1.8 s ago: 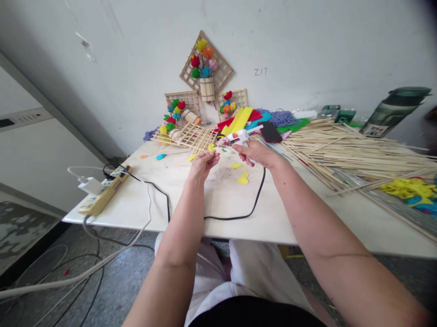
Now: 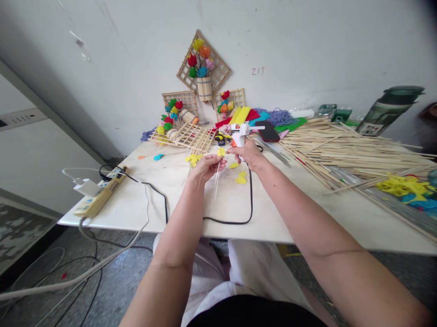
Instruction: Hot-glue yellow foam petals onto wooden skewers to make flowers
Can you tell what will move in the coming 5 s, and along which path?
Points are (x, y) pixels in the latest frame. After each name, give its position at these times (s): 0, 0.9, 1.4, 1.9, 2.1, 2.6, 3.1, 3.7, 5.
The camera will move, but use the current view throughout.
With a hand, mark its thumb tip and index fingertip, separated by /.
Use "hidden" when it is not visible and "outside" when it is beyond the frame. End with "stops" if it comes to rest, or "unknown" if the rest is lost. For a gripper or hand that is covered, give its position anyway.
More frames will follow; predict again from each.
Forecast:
white hot glue gun: (240, 133) (238, 136) (238, 136) (230, 144) (228, 146) (227, 146) (229, 145) (239, 137) (233, 141)
wooden skewer with yellow foam flower: (220, 161) (221, 161) (220, 160) (211, 153) stops
left hand: (221, 158)/(220, 159) (223, 159)/(222, 160) (221, 156)/(220, 157) (212, 149)/(210, 152) (211, 149)/(210, 151) (210, 149)/(209, 150) (214, 149)/(213, 149) (214, 151)/(213, 152) (216, 152)/(213, 154)
right hand: (226, 150)/(232, 145) (227, 153)/(229, 147) (226, 152)/(230, 146) (216, 160)/(223, 153) (213, 162)/(221, 155) (214, 163)/(220, 156) (216, 162)/(222, 153) (225, 142)/(228, 146) (225, 149)/(235, 157)

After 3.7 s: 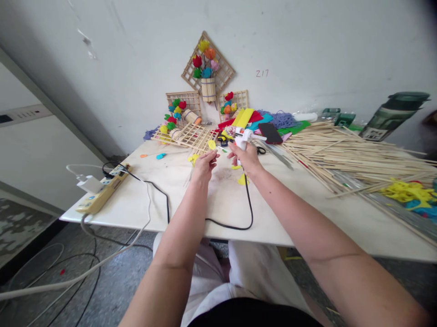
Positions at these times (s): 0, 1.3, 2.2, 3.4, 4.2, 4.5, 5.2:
white hot glue gun: (242, 138) (237, 142) (237, 142) (234, 144) (234, 143) (233, 144) (237, 141)
right hand: (228, 143)/(231, 147) (228, 149)/(238, 158) (228, 150)/(238, 158) (225, 152)/(232, 157) (226, 152)/(233, 158) (224, 153)/(233, 158) (227, 148)/(238, 156)

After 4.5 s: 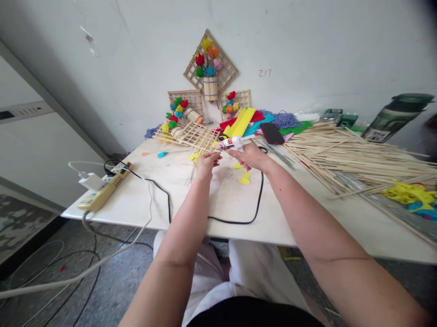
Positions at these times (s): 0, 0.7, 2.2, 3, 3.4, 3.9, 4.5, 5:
wooden skewer with yellow foam flower: (216, 153) (218, 153) (218, 153) (216, 153) (217, 153) (217, 153) (217, 153) (206, 147)
left hand: (221, 152)/(219, 154) (222, 153)/(219, 154) (222, 152)/(220, 154) (220, 151)/(217, 153) (221, 151)/(218, 153) (220, 151)/(218, 153) (220, 152)/(218, 153) (208, 146)/(207, 147)

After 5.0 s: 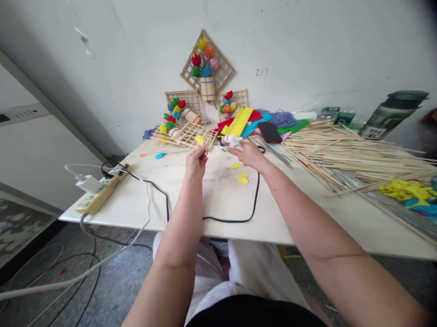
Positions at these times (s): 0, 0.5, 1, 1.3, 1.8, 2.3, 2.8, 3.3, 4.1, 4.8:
white hot glue gun: (234, 142) (222, 167) (223, 171) stops
wooden skewer with yellow foam flower: (203, 147) (199, 143) (200, 143) (207, 145) (210, 147) (214, 149) (219, 151) (221, 152) (225, 154) (227, 155)
yellow foam petal: (236, 165) (236, 165) (236, 165) (236, 165) (236, 166) (239, 150) (236, 147) (234, 146) (229, 147) (228, 148)
left hand: (205, 146)/(204, 147) (200, 143)/(197, 144) (202, 144)/(199, 145) (209, 147)/(206, 147) (212, 147)/(210, 148) (216, 148)/(214, 151) (221, 151)/(219, 154) (224, 153)/(222, 155) (229, 155)/(226, 159) (231, 156)/(229, 158)
right hand: (228, 148)/(232, 150) (221, 169)/(225, 165) (226, 165)/(229, 165) (243, 162)/(239, 160) (240, 167)/(238, 166) (241, 150)/(239, 150) (237, 147)/(237, 142) (234, 145)/(238, 144) (228, 145)/(234, 146) (229, 145)/(233, 147)

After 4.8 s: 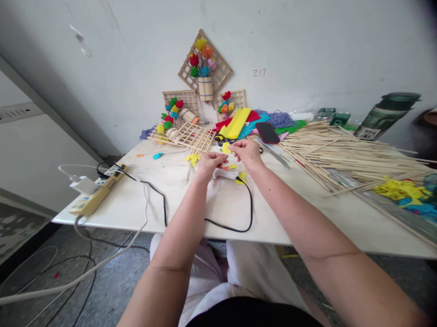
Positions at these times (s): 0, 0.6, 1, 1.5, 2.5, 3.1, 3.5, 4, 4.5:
wooden skewer with yellow foam flower: (225, 155) (225, 155) (225, 155) (225, 155) (227, 155) (220, 152) (214, 151) (214, 151) (212, 154)
yellow foam petal: (226, 148) (227, 148) (227, 148) (226, 148) (229, 146) (217, 142) (210, 141) (210, 142) (207, 146)
left hand: (229, 156)/(227, 159) (230, 156)/(227, 159) (229, 156)/(227, 160) (229, 156)/(226, 159) (231, 158)/(230, 159) (221, 151)/(220, 152) (216, 150)/(214, 150) (205, 144)/(209, 147) (210, 146)/(207, 152)
right hand: (227, 146)/(231, 148) (228, 145)/(232, 148) (228, 145)/(233, 148) (231, 139)/(234, 145) (225, 148)/(231, 152) (226, 150)/(224, 153) (215, 162)/(216, 162) (217, 161)/(219, 162) (216, 166)/(218, 165)

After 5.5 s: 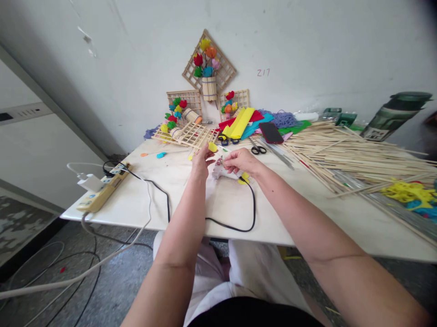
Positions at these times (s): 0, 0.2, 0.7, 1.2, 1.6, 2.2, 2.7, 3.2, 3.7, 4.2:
wooden skewer with yellow foam flower: (218, 154) (218, 155) (218, 153) (219, 151) (227, 157) stops
yellow foam petal: (212, 147) (212, 146) (213, 145) (214, 143) (226, 148) (229, 148) (230, 153) (230, 153) (231, 152) (231, 149)
left hand: (207, 142)/(212, 148) (204, 141)/(210, 148) (214, 145)/(215, 149) (224, 152)/(222, 157) (231, 160)/(228, 163) (234, 162)/(229, 165) stops
right hand: (222, 165)/(225, 165) (223, 165)/(225, 165) (224, 164)/(225, 164) (227, 151)/(229, 157) (227, 148)/(229, 152) (226, 151)/(232, 154) (227, 150)/(231, 154) (228, 149)/(229, 152) (228, 152)/(231, 154) (226, 155)/(232, 157)

